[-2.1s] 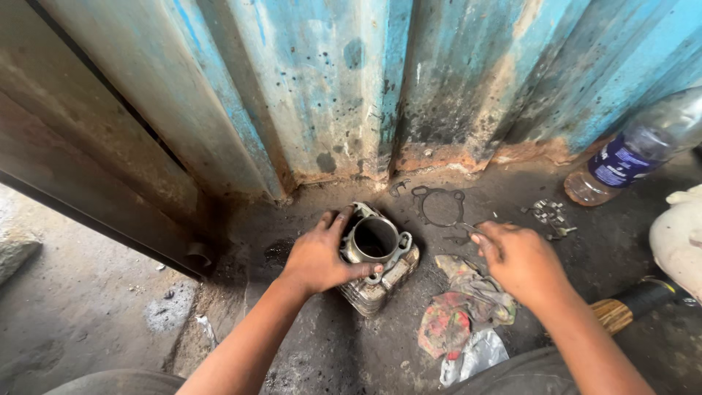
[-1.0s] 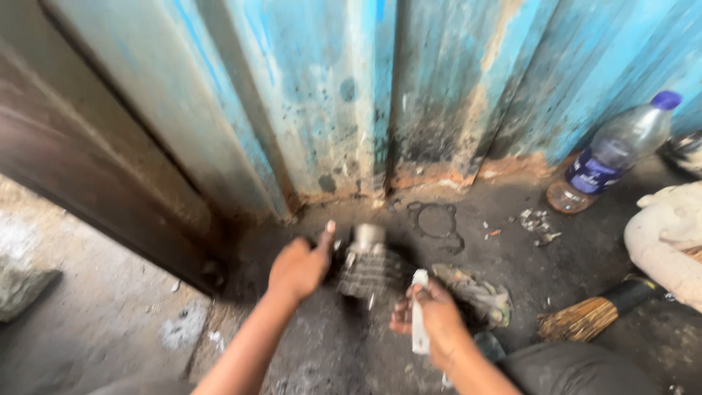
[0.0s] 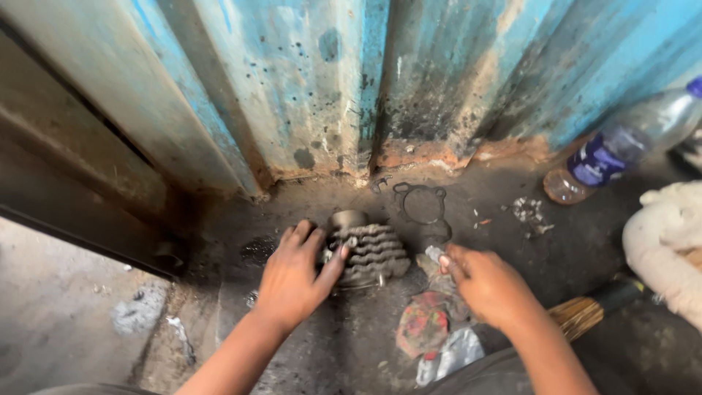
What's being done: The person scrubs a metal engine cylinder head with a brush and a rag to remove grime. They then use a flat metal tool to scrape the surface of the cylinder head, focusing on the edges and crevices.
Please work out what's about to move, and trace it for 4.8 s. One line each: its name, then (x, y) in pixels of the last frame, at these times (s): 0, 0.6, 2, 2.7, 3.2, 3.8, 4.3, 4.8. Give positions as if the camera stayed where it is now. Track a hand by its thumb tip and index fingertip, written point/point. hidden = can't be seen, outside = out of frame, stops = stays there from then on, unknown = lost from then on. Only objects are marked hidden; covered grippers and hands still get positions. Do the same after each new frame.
finned metal engine cylinder head: (362, 252) (370, 288) (367, 282) (356, 286) (371, 292) stops
flat metal scraper blade: (441, 259) (448, 246) (420, 292) (465, 275) (494, 263) (468, 269) (440, 295) (415, 302)
left hand: (340, 257)/(318, 236) (349, 334)/(340, 271) (341, 322)/(337, 256) (329, 327)/(332, 263) (340, 322)/(345, 263) (332, 321)/(345, 260) stops
right hand: (445, 259)/(448, 250) (450, 242)/(454, 247) (446, 311)/(433, 285) (418, 283)/(421, 286) (512, 276)/(497, 255) (477, 276)/(475, 265) (465, 296)/(457, 284) (455, 326)/(429, 307)

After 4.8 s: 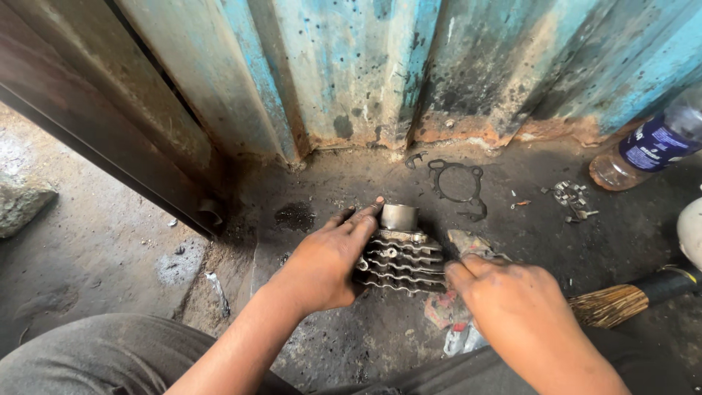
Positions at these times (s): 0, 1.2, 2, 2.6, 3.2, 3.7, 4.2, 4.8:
flat metal scraper blade: (441, 268) (438, 271) (452, 269) (428, 264) (443, 266) (439, 262) (457, 262) (459, 267)
right hand: (481, 293)/(455, 274) (461, 307)/(457, 288) (495, 303)/(480, 273) (440, 301)/(443, 281) (484, 295)/(468, 269) (473, 293)/(459, 272) (491, 277)/(480, 260) (458, 274)/(449, 259)

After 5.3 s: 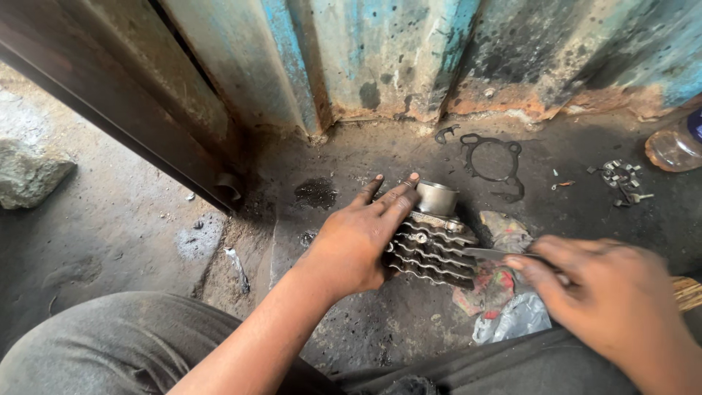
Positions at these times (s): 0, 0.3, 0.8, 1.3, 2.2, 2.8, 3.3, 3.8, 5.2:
finned metal engine cylinder head: (428, 239) (427, 248) (427, 260) (428, 240) (438, 214) (433, 219) (435, 218) (435, 220) (429, 213)
flat metal scraper blade: (499, 257) (528, 241) (507, 237) (491, 237) (496, 222) (470, 231) (476, 222) (472, 228) (463, 208)
left hand: (386, 261)/(418, 189) (378, 281)/(405, 214) (383, 287)/(405, 239) (384, 261)/(409, 215) (412, 254)/(416, 185) (409, 257)/(417, 190) (409, 258)/(417, 191) (408, 258)/(417, 194) (413, 257)/(415, 186)
right hand: (521, 265)/(537, 257) (523, 254)/(557, 254) (525, 253)/(555, 257) (500, 253)/(537, 250) (525, 232)/(517, 209) (497, 245)/(485, 231) (513, 230)/(495, 212) (512, 236)/(489, 214) (484, 261)/(477, 232)

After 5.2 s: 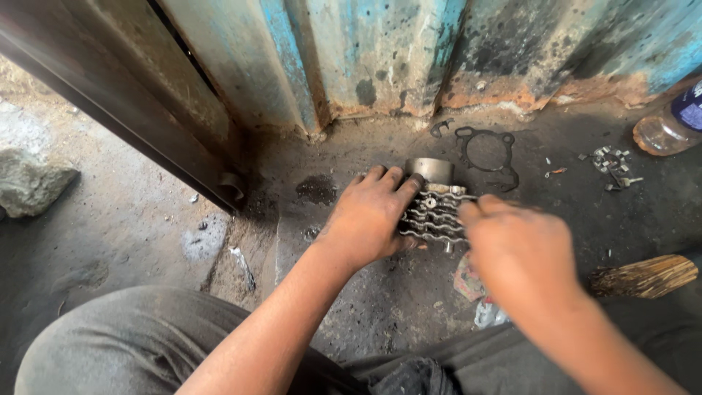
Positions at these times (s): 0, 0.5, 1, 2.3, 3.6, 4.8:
flat metal scraper blade: (461, 199) (460, 213) (487, 208) hidden (491, 204) (480, 210)
right hand: (483, 249)/(475, 220) (483, 220)/(474, 209) (536, 230)/(513, 208) (485, 231)/(479, 210) (516, 209)/(511, 203) (496, 226)/(489, 204)

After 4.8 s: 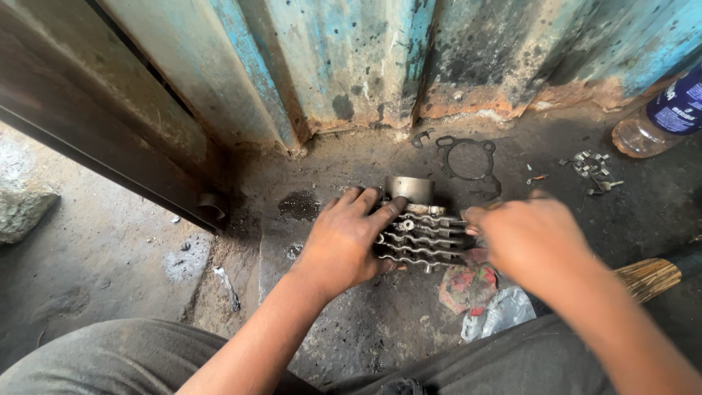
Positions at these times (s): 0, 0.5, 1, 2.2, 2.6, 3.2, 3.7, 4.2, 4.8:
finned metal engine cylinder head: (412, 228) (412, 237) (412, 244) (412, 239) (414, 232) stops
flat metal scraper blade: (461, 225) (462, 228) (463, 244) (466, 234) (484, 214) (460, 225) (434, 226) (474, 230) (465, 237)
left hand: (394, 269)/(402, 200) (382, 276)/(400, 210) (370, 262)/(405, 222) (378, 280)/(404, 214) (383, 275)/(405, 210) (387, 271)/(402, 203) (393, 271)/(402, 204) (396, 271)/(400, 207) (392, 261)/(408, 203)
right hand: (476, 241)/(469, 219) (486, 235)/(484, 232) (483, 259)/(473, 242) (474, 223)/(470, 209) (482, 223)/(478, 226) (482, 234)/(469, 211) (456, 266)/(449, 243) (483, 237)/(480, 222) (486, 250)/(470, 233)

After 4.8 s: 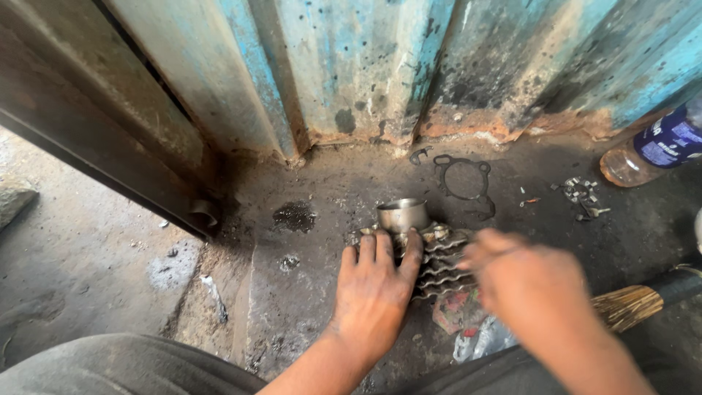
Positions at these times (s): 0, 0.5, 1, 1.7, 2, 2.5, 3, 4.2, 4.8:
finned metal engine cylinder head: (412, 252) (414, 249) (414, 249) (417, 244) (414, 242) (415, 238) (414, 236) (418, 239) (408, 219)
flat metal scraper blade: (465, 261) (477, 254) (482, 246) (487, 246) (513, 229) (499, 229) (479, 234) (475, 238) (496, 227)
left hand: (393, 283)/(411, 226) (395, 281)/(410, 223) (412, 293)/(409, 221) (412, 287)/(409, 217) (408, 289)/(408, 217) (410, 283)/(407, 214) (408, 280)/(405, 212) (410, 286)/(413, 213) (398, 249)/(377, 194)
right hand: (485, 276)/(470, 258) (495, 270)/(488, 249) (498, 246)/(502, 236) (489, 250)/(491, 250) (523, 222)/(514, 223) (498, 228)/(503, 222) (483, 237)/(484, 236) (484, 244)/(479, 252) (494, 235)/(498, 231)

